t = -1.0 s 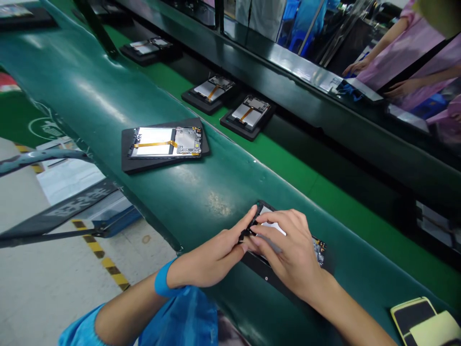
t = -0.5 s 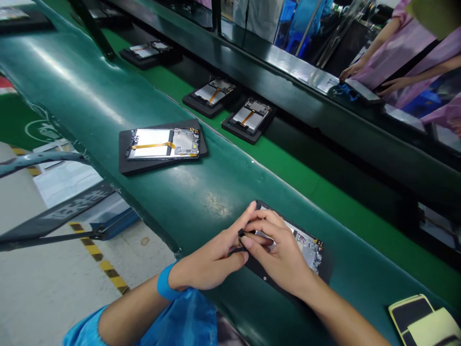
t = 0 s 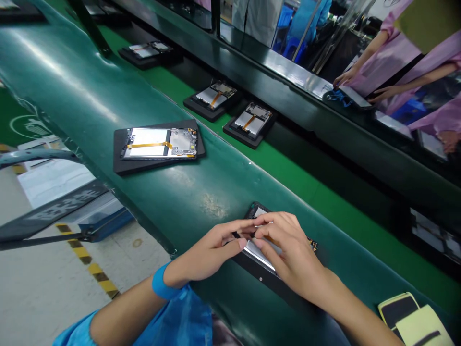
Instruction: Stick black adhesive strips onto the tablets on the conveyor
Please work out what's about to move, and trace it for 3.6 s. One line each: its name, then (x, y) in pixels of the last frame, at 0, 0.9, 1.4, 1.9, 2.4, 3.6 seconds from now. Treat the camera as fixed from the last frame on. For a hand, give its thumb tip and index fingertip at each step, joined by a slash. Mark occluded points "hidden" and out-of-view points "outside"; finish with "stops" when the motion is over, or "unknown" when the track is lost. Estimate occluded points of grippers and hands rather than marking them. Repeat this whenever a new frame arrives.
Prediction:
open tablet on black foam tray: (279, 250) (279, 250) (279, 250) (279, 250) (279, 250) (272, 243)
black adhesive strip: (252, 232) (252, 228) (252, 224) (252, 219) hidden hidden
left hand: (249, 240)/(261, 221) (252, 228)/(258, 232) (247, 221)/(251, 225) (226, 215)/(230, 212) (233, 243)/(247, 235) (248, 235)/(253, 220)
right hand: (259, 239)/(257, 244) (260, 236)/(257, 237) (259, 227)/(255, 230) (261, 225)/(259, 228) (252, 225)/(255, 230) (271, 257)/(267, 244)

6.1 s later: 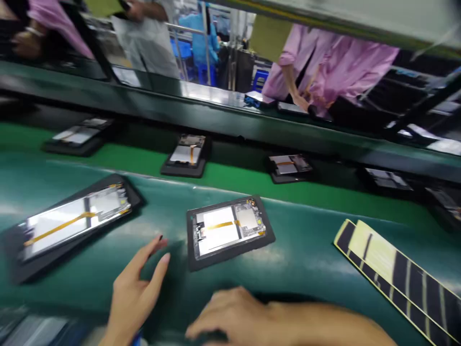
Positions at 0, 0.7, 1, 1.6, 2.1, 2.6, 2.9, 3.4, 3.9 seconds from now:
open tablet on black foam tray: (228, 228) (245, 243) stops
left hand: (165, 256)/(161, 238) (204, 245)/(204, 225) (211, 245)/(209, 225) (205, 246)/(206, 226) (200, 257)/(204, 242) (209, 261)/(216, 247) (212, 263)/(218, 248) stops
right hand: (198, 332)/(187, 311) (238, 273)/(234, 246) (222, 268)/(220, 244) stops

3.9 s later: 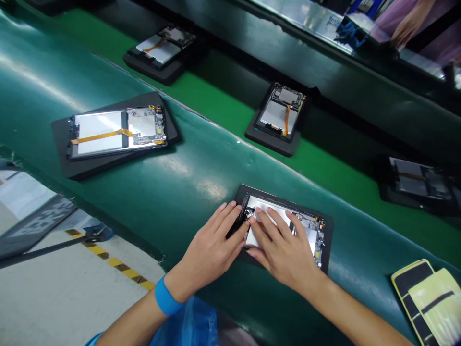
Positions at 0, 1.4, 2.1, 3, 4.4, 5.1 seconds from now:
black adhesive strip: hidden hidden hidden (250, 244) (248, 215) hidden
left hand: (241, 237)/(250, 224) (236, 239)/(246, 223) (236, 237)/(247, 221) (243, 267)/(258, 253) (233, 242)/(243, 227) (242, 234)/(245, 210)
right hand: (248, 248)/(251, 221) (251, 251)/(251, 224) (256, 246)/(252, 224) (259, 243)/(255, 248) (253, 219)/(253, 221) (312, 214)/(314, 207)

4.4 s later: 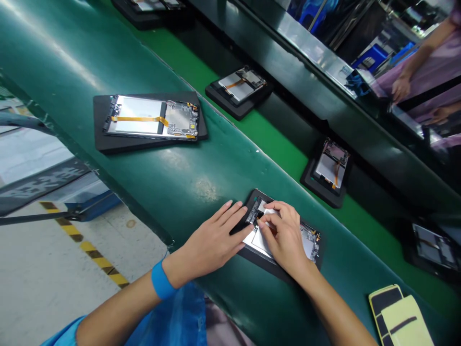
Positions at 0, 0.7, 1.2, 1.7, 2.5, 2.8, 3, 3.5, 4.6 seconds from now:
open tablet on black foam tray: (280, 237) (280, 238) (290, 238) (320, 222) (383, 190) stops
open tablet on black foam tray: (330, 168) (330, 168) (351, 178) (344, 162) (334, 270) (302, 246) (301, 245) (296, 243) (299, 241)
left hand: (242, 240)/(253, 227) (250, 233)/(256, 212) (246, 249)/(269, 233) (257, 220)/(280, 205) (287, 191)/(290, 176) (260, 200)/(259, 190) (257, 214)/(256, 211) (275, 223)/(273, 224) (270, 238)/(282, 229)
right hand: (263, 221)/(261, 223) (313, 226)/(315, 221) (334, 206)/(346, 199) (354, 172)/(345, 172) (327, 315)/(313, 286) (249, 344)/(234, 318) (287, 268)/(279, 257) (279, 249)/(282, 230) (276, 249)/(280, 228)

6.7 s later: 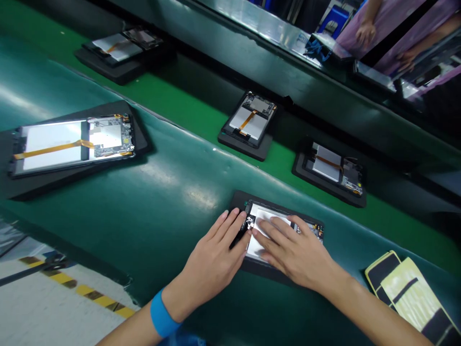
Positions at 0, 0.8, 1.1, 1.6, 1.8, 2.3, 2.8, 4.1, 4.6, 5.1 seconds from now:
right hand: (260, 254)/(253, 231) (266, 240)/(251, 229) (260, 249)/(252, 231) (254, 254)/(253, 225) (254, 255)/(255, 227) (251, 260)/(253, 226) (256, 258)/(253, 228) (264, 252)/(254, 231) (263, 251)/(254, 231) (262, 249)/(253, 230)

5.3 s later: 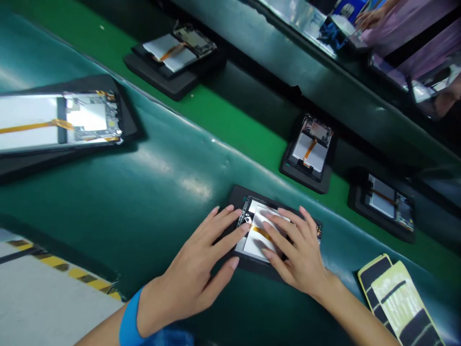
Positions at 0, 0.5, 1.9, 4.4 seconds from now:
open tablet on black foam tray: (310, 150) (310, 150) (310, 150) (334, 159)
black adhesive strip: hidden (224, 244) (249, 225) hidden
black adhesive strip: hidden (203, 241) (191, 235) hidden
left hand: (227, 251)/(248, 224) (206, 241)/(198, 192) (203, 237)/(191, 197) unknown
right hand: (269, 246)/(262, 226) (230, 250)/(225, 240) (257, 231)/(258, 235) (352, 193)/(357, 190)

